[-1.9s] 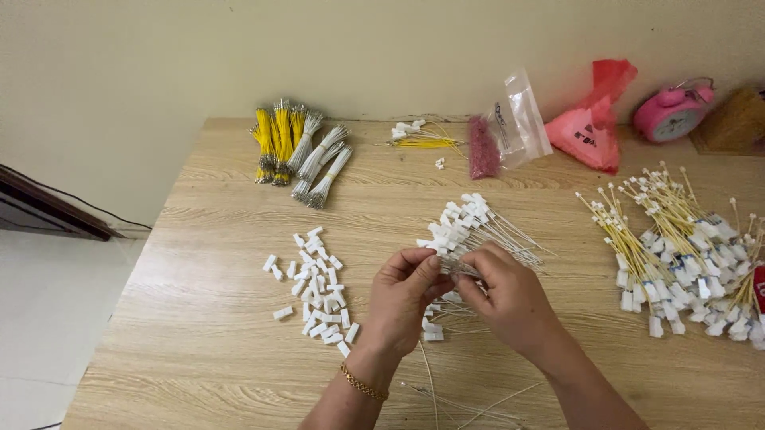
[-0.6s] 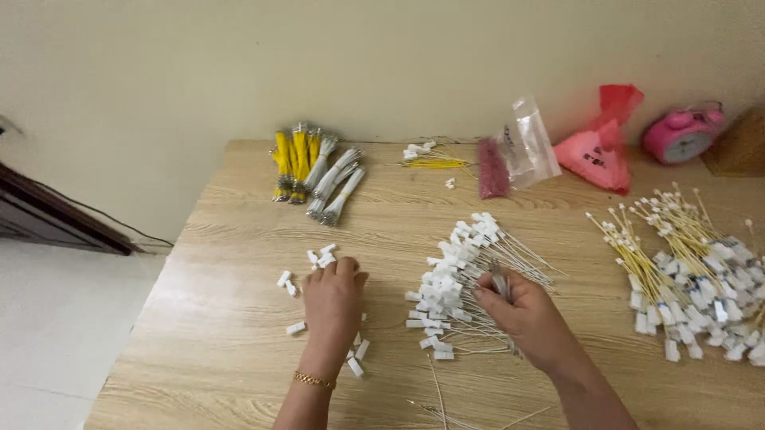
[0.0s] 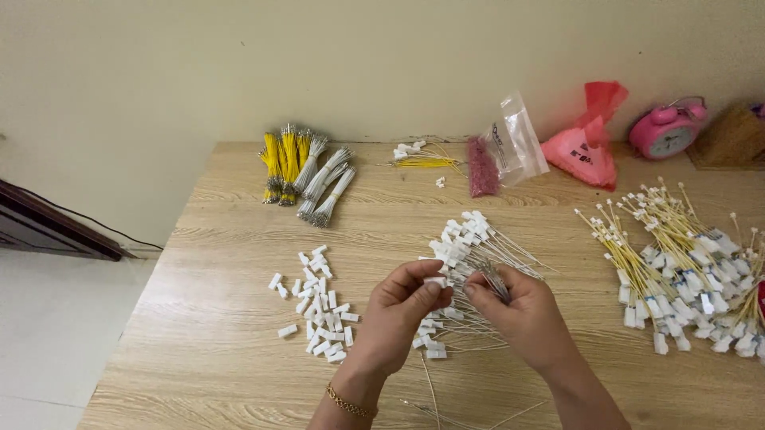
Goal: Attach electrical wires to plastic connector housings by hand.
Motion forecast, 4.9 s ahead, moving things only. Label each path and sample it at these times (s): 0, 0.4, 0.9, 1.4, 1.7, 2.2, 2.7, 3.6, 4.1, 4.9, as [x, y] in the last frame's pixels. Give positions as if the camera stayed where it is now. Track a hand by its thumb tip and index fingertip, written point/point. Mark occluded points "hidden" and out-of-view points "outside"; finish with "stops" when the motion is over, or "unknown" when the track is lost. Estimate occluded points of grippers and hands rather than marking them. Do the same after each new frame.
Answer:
bunch of white wires: [495, 283] [495, 284] [484, 289] [472, 289] [472, 291] [545, 256] [516, 264] [490, 276] [487, 277] [480, 276]
white plastic connector housing: [319, 250] [319, 250] [319, 250] [319, 250] [319, 250] [319, 250] [357, 257] [449, 274] [448, 273] [452, 267]
left hand: [434, 284]/[442, 269] [432, 282]/[439, 274] [434, 280]/[442, 274] [439, 282]/[444, 275] [442, 283]/[447, 279] [386, 260]/[380, 249] [328, 246]/[326, 243] [438, 273]/[447, 268] [437, 272]/[443, 269] [441, 270]/[442, 264]
right hand: [472, 291]/[468, 284] [472, 291]/[474, 283] [465, 299]/[466, 284] [463, 298]/[465, 281] [463, 298]/[464, 290] [529, 265]/[529, 246] [497, 271]/[495, 268] [474, 281]/[474, 281] [468, 278]/[476, 284] [471, 283]/[478, 290]

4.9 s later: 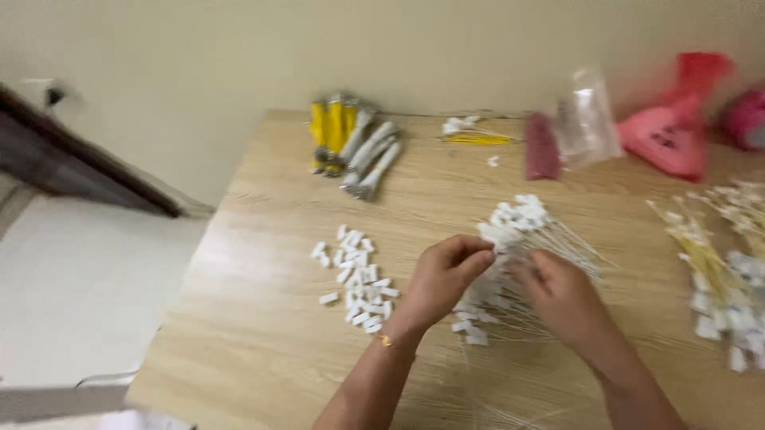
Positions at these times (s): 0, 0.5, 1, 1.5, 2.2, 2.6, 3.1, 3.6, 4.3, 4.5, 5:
bunch of white wires: [526, 263] [549, 246] [541, 264] [529, 273] [542, 269] [540, 266] [535, 270] [519, 270] [554, 256] [533, 263] [525, 271]
white plastic connector housing: hidden hidden hidden [503, 266] [484, 250] [486, 252] [482, 253] [485, 253] hidden hidden hidden
left hand: [485, 253]/[486, 247] [371, 247]/[361, 246] [419, 239]/[423, 220] [496, 264]/[500, 266] [475, 248]/[482, 238] [475, 251]/[479, 242] [478, 255]/[478, 246] [488, 259]/[487, 250] [325, 248]/[316, 241] [318, 248]/[314, 244] [469, 263]/[477, 253]
right hand: [515, 270]/[521, 277] [540, 254]/[547, 249] [520, 268]/[516, 268] [510, 277]/[506, 280] [519, 271]/[520, 273] [515, 270]/[523, 274] [514, 272]/[521, 266] [508, 276]/[515, 264] [541, 261]/[554, 245] [519, 274]/[522, 265] [518, 277]/[514, 278]

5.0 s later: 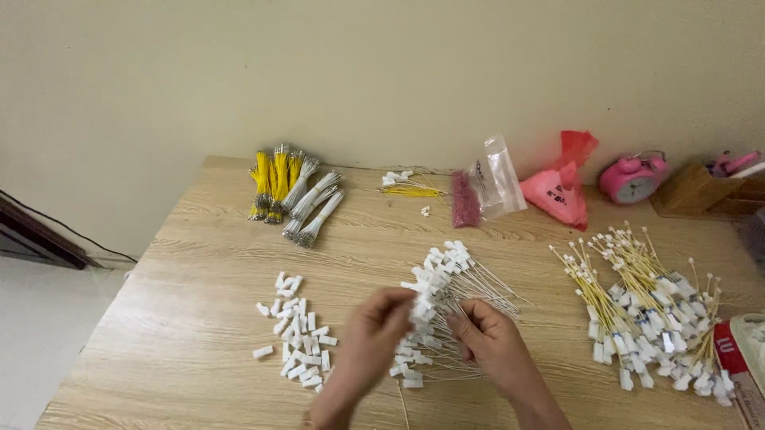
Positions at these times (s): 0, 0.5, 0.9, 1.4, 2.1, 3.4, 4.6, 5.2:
bunch of white wires: [459, 313] [465, 317] [462, 321] [534, 295] [482, 317] [469, 319] [460, 306] [494, 288]
white plastic connector housing: hidden [428, 305] [435, 304] [438, 305] [444, 305] [430, 305] hidden hidden
left hand: [409, 307]/[416, 297] [425, 310]/[431, 299] [430, 309]/[434, 305] [447, 355]/[452, 345] [437, 308]/[441, 311] [418, 302]/[420, 292] [411, 300]/[403, 284] [259, 302]/[256, 305]
right hand: [453, 319]/[450, 320] [455, 324]/[448, 318] [456, 328]/[450, 326] [535, 291]/[519, 305] [461, 322]/[457, 318] [453, 328]/[455, 313] [458, 307]/[456, 315] [486, 300]/[486, 292]

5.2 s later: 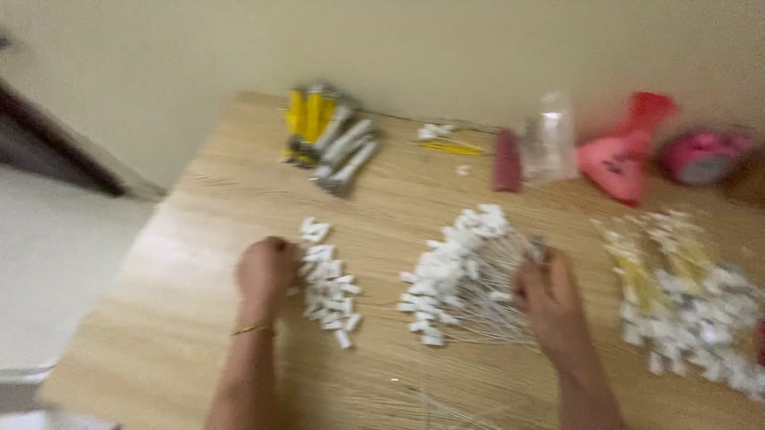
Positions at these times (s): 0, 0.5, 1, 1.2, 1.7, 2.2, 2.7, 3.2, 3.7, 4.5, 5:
bunch of white wires: [537, 253] [575, 264] [562, 267] [530, 277] [514, 288] [512, 291] [515, 286] [527, 283] [516, 290] [504, 285] [532, 273]
white plastic connector housing: [296, 251] [298, 252] [357, 258] [386, 262] [475, 272] [476, 276] [481, 275] [472, 277] [481, 281] [475, 278] hidden
left hand: [289, 245]/[285, 247] [289, 259]/[290, 245] [329, 235]/[330, 227] [454, 277]/[461, 271] [471, 278]/[474, 273] [473, 279]/[476, 279] [474, 281]/[479, 278] [462, 273]/[467, 265] [466, 275]/[476, 269] [463, 272]/[468, 269] [426, 273]/[421, 249]
right hand: [526, 265]/[526, 257] [560, 267]/[558, 263] [549, 272]/[543, 274] [515, 281]/[511, 287] [497, 294]/[491, 293] [492, 294]/[488, 291] [493, 291]/[486, 285] [508, 292]/[505, 281] [495, 294]/[498, 281] [489, 290]/[486, 282] [600, 273]/[584, 260]

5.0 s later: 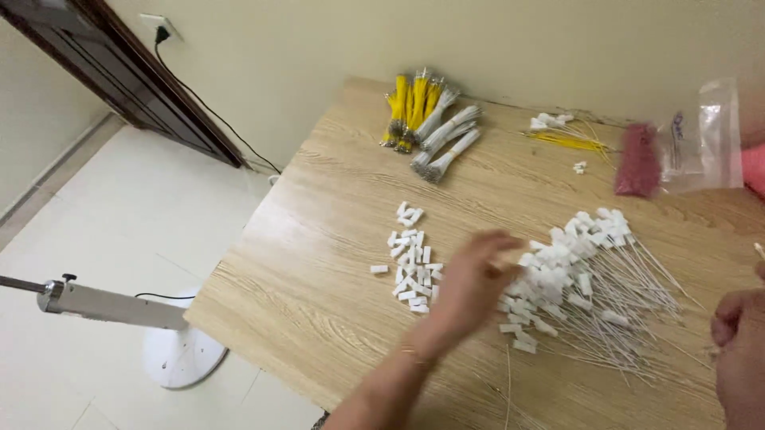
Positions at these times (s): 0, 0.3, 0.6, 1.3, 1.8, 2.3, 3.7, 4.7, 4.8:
bunch of white wires: [660, 294] [684, 290] [658, 309] [647, 311] [645, 306] [649, 306] [635, 288] [668, 302] [657, 303]
white plastic connector housing: [379, 269] [382, 268] [431, 273] [609, 290] [611, 292] [588, 285] hidden hidden hidden
white plastic connector housing: hidden hidden hidden hidden hidden hidden hidden [509, 251] [538, 250]
left hand: [526, 271]/[523, 245] [383, 276]/[380, 256] [382, 260]/[381, 251] [598, 290]/[600, 297] [600, 292]/[599, 297] [568, 264]/[582, 279] [493, 269]/[494, 248] [510, 261]/[504, 252] [541, 260]/[541, 248]
right hand: [756, 313]/[734, 294] [672, 298]/[665, 306] [629, 304]/[624, 305] [613, 311]/[606, 307] [615, 305]/[607, 295] [618, 310]/[614, 297] [623, 292]/[612, 281] [641, 302]/[632, 297] [630, 304]/[621, 296]

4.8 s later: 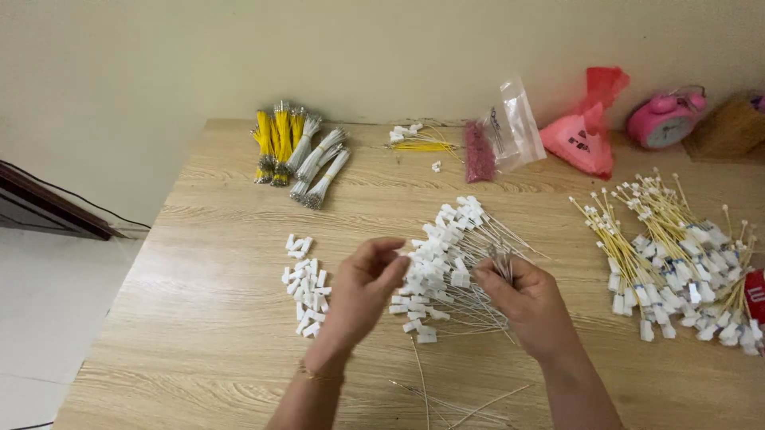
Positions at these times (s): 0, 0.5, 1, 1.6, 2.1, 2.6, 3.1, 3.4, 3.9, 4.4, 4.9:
bunch of white wires: [502, 269] [491, 281] [490, 277] [482, 281] [479, 280] [477, 267] [490, 256] [506, 262] [492, 270] [482, 275] [470, 275]
white plastic connector housing: [403, 252] [442, 267] [441, 268] [450, 278] [450, 276] [444, 267] hidden hidden hidden hidden hidden
left hand: [406, 261]/[406, 250] [426, 257]/[435, 251] [434, 269]/[449, 252] [437, 274]/[449, 271] [435, 270]/[447, 268] [436, 264]/[436, 252] [326, 275]/[317, 275] [327, 279]/[323, 275] [428, 267]/[434, 257] [418, 257]/[421, 245] [426, 264]/[428, 251]
right hand: [484, 276]/[477, 271] [468, 288]/[471, 288] [476, 281]/[478, 265] [469, 292]/[472, 275] [469, 290]/[470, 280] [467, 276]/[476, 285] [485, 263]/[481, 255] [487, 270]/[486, 270] [471, 277]/[470, 276] [458, 281]/[457, 277] [456, 280]/[460, 270]

